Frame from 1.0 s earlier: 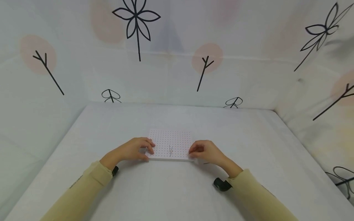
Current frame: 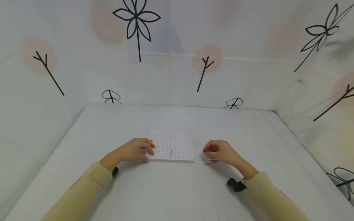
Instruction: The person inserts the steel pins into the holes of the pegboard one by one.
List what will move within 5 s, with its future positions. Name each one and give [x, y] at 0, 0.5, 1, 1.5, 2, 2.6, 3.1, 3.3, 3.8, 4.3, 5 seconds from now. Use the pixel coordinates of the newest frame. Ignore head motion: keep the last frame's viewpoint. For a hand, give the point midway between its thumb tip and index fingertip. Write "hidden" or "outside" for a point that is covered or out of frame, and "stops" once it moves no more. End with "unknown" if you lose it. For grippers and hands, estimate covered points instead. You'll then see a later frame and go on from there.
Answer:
thin steel pin: [206, 153] [206, 153] [206, 153] [208, 153] [208, 153] [206, 146] [203, 145] [201, 146] [196, 146] [190, 145] [181, 147]
right hand: [209, 154] [215, 153] [214, 153] [212, 154] [213, 153] [211, 147] [208, 147] [206, 147] [201, 146] [196, 146] [188, 147]

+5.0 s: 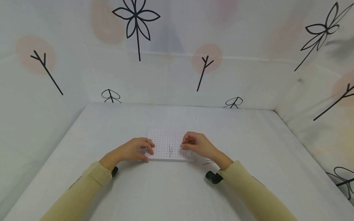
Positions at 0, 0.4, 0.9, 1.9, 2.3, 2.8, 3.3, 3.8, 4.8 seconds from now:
thin steel pin: [181, 146] [177, 147] [174, 148] stops
right hand: [188, 147] [184, 147] [181, 148] [180, 150] [184, 150] [191, 150] [196, 150] [201, 150] [214, 151]

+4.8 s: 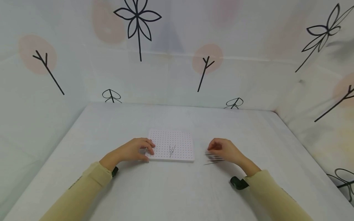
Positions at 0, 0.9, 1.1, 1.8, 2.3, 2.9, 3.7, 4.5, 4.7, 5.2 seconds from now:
thin steel pin: [212, 154] [212, 154] [210, 155] [210, 151] [210, 146] [205, 147] [196, 147] [185, 148] [183, 148] [179, 149]
right hand: [214, 152] [215, 155] [214, 155] [216, 152] [215, 148] [211, 147] [201, 146] [191, 147] [190, 147] [185, 150]

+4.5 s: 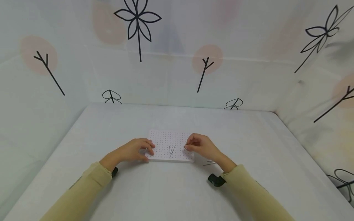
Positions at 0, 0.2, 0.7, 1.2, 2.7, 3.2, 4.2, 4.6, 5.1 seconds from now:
thin steel pin: [185, 148] [182, 149] [179, 150] [175, 151] stops
right hand: [191, 147] [189, 148] [185, 150] [181, 152] [185, 154] [191, 154] [204, 155] [210, 155] [217, 156]

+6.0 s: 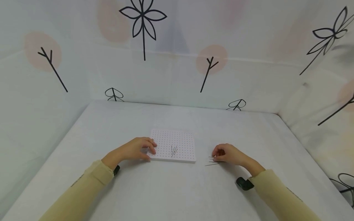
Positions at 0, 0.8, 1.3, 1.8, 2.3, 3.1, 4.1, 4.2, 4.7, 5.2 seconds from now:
thin steel pin: [214, 157] [214, 158] [214, 155] [211, 152] [208, 151] [199, 152] [189, 151] [187, 152] [181, 152] [178, 153]
right hand: [219, 159] [219, 158] [219, 157] [216, 153] [214, 152] [205, 152] [196, 152] [195, 152] [189, 153] [185, 154]

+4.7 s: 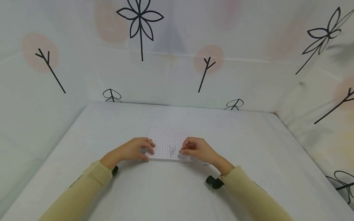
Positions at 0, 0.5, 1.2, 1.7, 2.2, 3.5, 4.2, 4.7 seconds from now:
right hand: [187, 153] [184, 154] [182, 153] [181, 155] [181, 156] [200, 155] [210, 156] [216, 158]

